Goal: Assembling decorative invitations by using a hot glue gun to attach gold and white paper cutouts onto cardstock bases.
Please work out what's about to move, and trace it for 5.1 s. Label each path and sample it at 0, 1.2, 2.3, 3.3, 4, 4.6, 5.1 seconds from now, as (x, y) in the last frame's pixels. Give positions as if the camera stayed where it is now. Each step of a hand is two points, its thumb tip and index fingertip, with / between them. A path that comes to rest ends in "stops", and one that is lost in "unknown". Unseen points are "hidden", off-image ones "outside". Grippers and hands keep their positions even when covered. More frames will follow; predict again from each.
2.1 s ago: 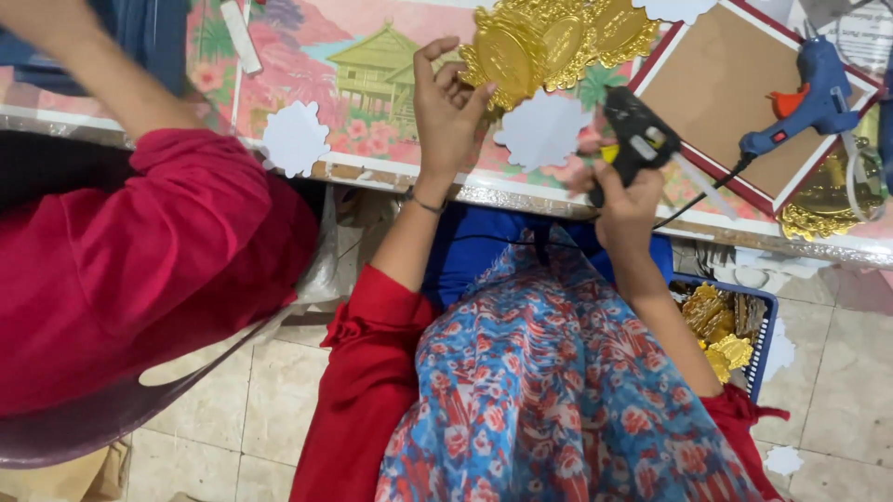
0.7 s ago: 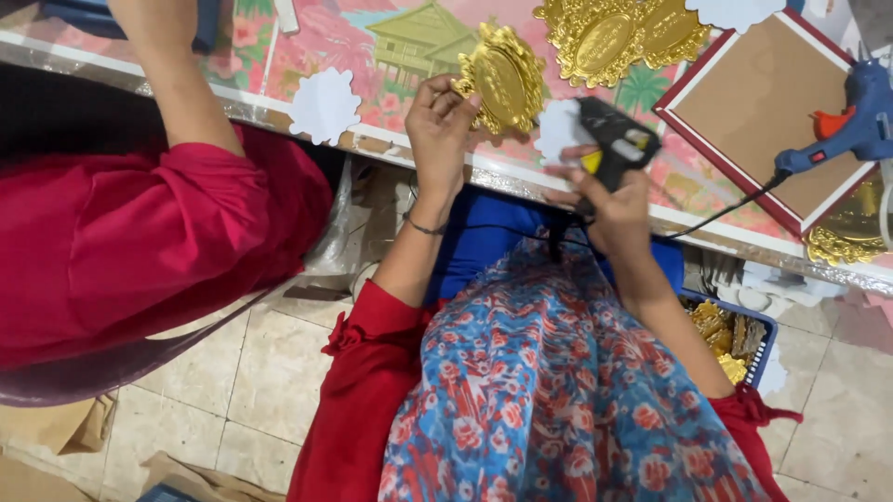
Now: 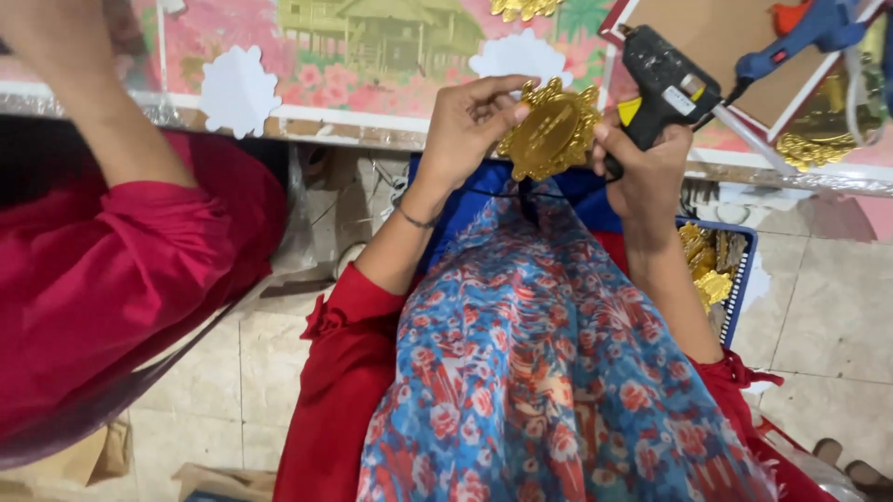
black hot glue gun: (667, 84) (623, 128) (586, 120) (651, 87) (649, 90) (678, 68) (682, 79)
gold oval ornament with white back: (550, 130) (470, 85) (442, 82) outside outside stops
gold oval ornament with white back: (525, 7) (525, 7) (525, 7) (525, 7) outside (557, 101) (573, 84)
left hand: (528, 110)/(531, 81) (492, 89)/(494, 72) (475, 89)/(475, 79) outside (531, 19)/outside (533, 137)/(547, 44) (530, 107)/(521, 83)
right hand: (595, 122)/(614, 118) (598, 145)/(592, 174) (563, 141)/(564, 148) (614, 101)/(604, 118) (612, 105)/(594, 128) (593, 111)/(617, 119) (609, 102)/(620, 114)

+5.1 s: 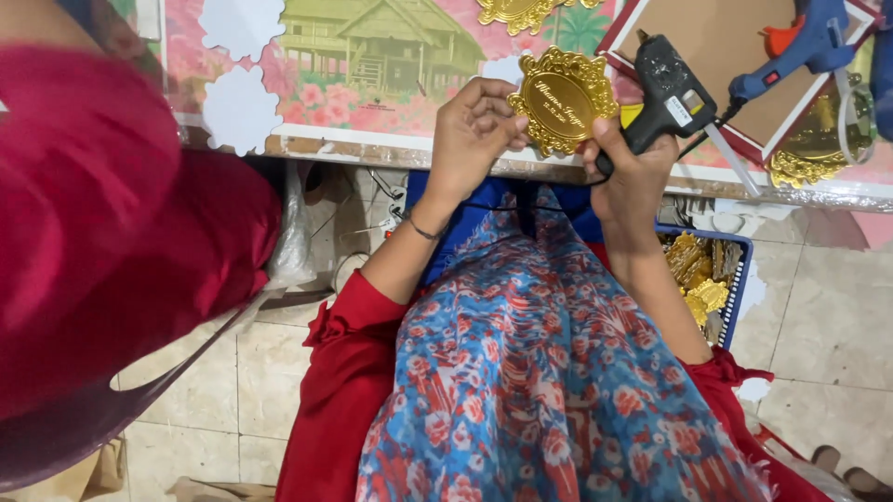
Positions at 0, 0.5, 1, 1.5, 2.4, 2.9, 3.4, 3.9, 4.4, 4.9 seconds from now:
black hot glue gun: (671, 92) (670, 80) (664, 83) (678, 87) (674, 95) (608, 134) (583, 148) (590, 122) (595, 112) (615, 106)
gold oval ornament with white back: (562, 102) (549, 106) (549, 117) (554, 112) (554, 105) (518, 85) (495, 78) (480, 86) (483, 83) (306, 3)
left hand: (525, 119)/(516, 97) (510, 111)/(507, 82) (515, 110)/(517, 73) (506, 112)/(505, 75) (528, 123)/(547, 93) (500, 103)/(498, 90) (487, 99)/(482, 87) (478, 102)/(473, 95) (475, 98)/(469, 99) (301, 4)/(287, 12)
right hand: (601, 115)/(613, 126) (603, 108)/(599, 123) (590, 123)/(607, 122) (595, 121)/(624, 124) (611, 118)/(618, 124) (580, 154)/(569, 159) (566, 165)/(566, 192) (563, 146)/(564, 171) (565, 136)/(572, 192) (580, 129)/(574, 148)

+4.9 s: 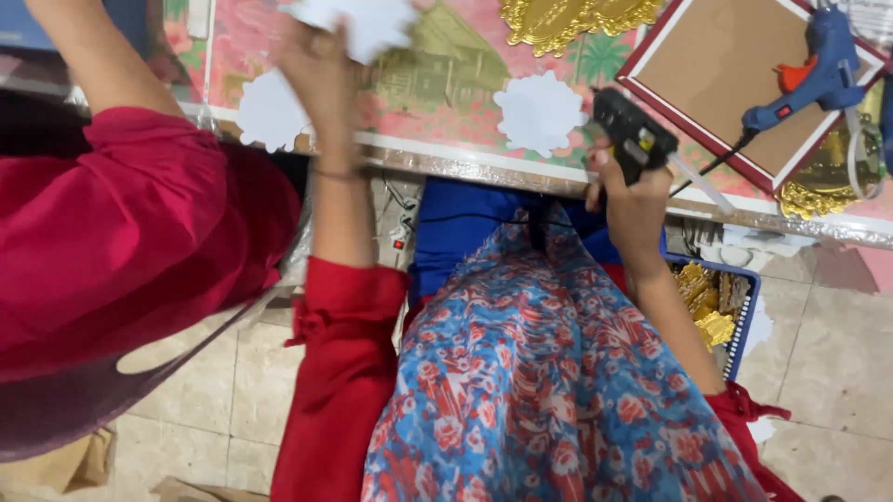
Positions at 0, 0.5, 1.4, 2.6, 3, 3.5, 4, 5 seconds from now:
black hot glue gun: (633, 132) (645, 125) (647, 125) (657, 120) (676, 118) (703, 125) (712, 131) (692, 125)
gold oval ornament with white back: (357, 20) outside outside outside hidden hidden hidden hidden
gold oval ornament with white back: (544, 18) (544, 18) (526, 92) (544, 89) (587, 145) (598, 136) (606, 133) (568, 127)
left hand: (343, 21)/(330, 27) (523, 34)/(510, 14) (491, 101)/(527, 33) (537, 131)/(507, 66) (556, 170)/(564, 128) (560, 175)/(557, 136) (561, 162)/(560, 135) (566, 163)/(554, 135)
right hand: (599, 152)/(592, 170) (613, 143)/(599, 147) (612, 142)/(593, 166) (623, 138)/(612, 146) (614, 151)/(628, 154) (624, 145)/(650, 139) (636, 148)/(646, 153) (618, 148)/(630, 153)

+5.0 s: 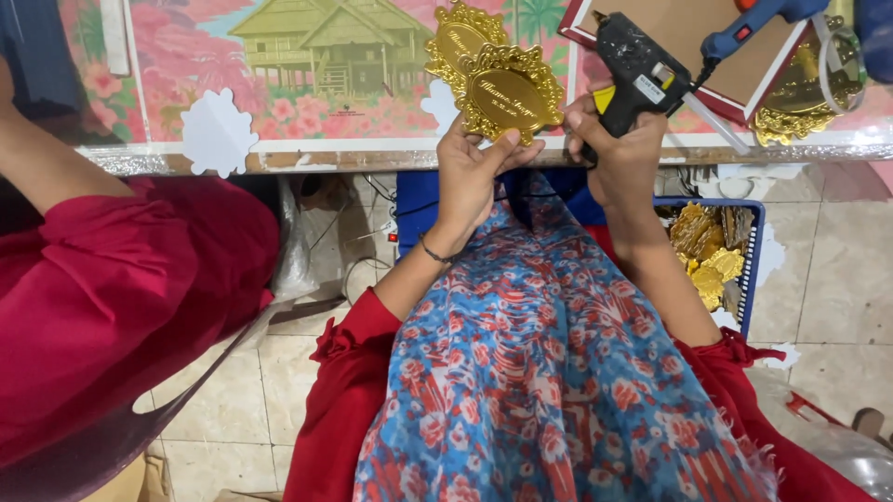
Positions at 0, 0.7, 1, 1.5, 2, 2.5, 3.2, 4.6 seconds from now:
black hot glue gun: (640, 70) (671, 58) outside (704, 61) (607, 85) (601, 80) (633, 50) (588, 71)
gold oval ornament with white back: (512, 95) (537, 74) outside outside outside outside outside hidden
gold oval ornament with white back: (465, 45) (465, 45) (465, 45) (478, 45) (442, 51) (434, 57) (516, 86) outside
left hand: (516, 134)/(501, 105) (495, 127)/(482, 107) (409, 111)/(406, 102) (532, 83)/(438, 11) (483, 86)/(392, 11) (430, 52)/(405, 35) (532, 145)/(511, 55) (465, 145)/(447, 91)
right hand: (568, 109)/(581, 111) (592, 86)/(622, 77) outside (623, 90)/(662, 78) (555, 120)/(565, 119) (553, 114)/(556, 137) (556, 91)/(576, 91) (547, 99)/(551, 104)

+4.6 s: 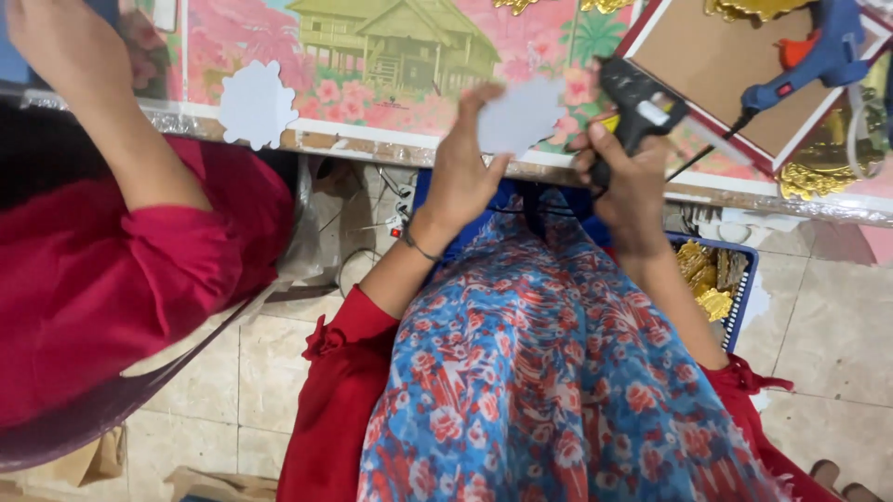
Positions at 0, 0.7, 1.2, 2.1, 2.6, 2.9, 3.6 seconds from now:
black hot glue gun: (639, 103) (671, 87) (623, 145) (579, 130) (582, 136) (615, 133) (621, 106)
gold oval ornament with white back: (520, 117) (549, 149) (516, 103) (502, 102) (494, 93) (463, 71) (472, 76)
left hand: (506, 155)/(500, 101) (507, 145)/(526, 136) (508, 113)/(505, 96) (494, 108)/(490, 96) (483, 102)/(476, 82) (455, 84)/(450, 64) (461, 93)/(454, 73)
right hand: (595, 123)/(597, 129) (594, 127)/(618, 106) (602, 159)/(596, 189) (562, 147)/(550, 130) (563, 155)/(570, 154) (590, 153)/(583, 168) (590, 135)/(580, 131)

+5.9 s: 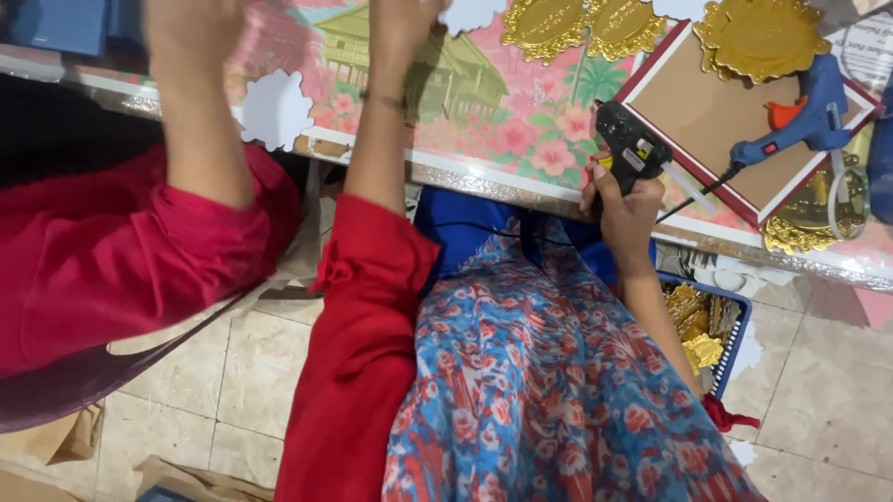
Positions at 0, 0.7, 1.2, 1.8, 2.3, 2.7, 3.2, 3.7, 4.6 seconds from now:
black hot glue gun: (631, 144) (634, 146) (640, 145) (664, 162) (657, 163) (659, 161) (616, 196) (653, 163) (617, 102)
gold oval ornament with white back: (546, 22) (498, 116) (511, 151) (562, 156) (558, 158) (558, 160) (550, 155) (526, 108) (516, 93)
right hand: (598, 164)/(590, 164) (601, 163)/(593, 166) (582, 172)/(596, 160) (587, 172)/(617, 161) (584, 182)/(609, 181) (588, 176)/(613, 164) (553, 190)/(571, 196) (601, 176)/(605, 178) (584, 121)/(581, 117)

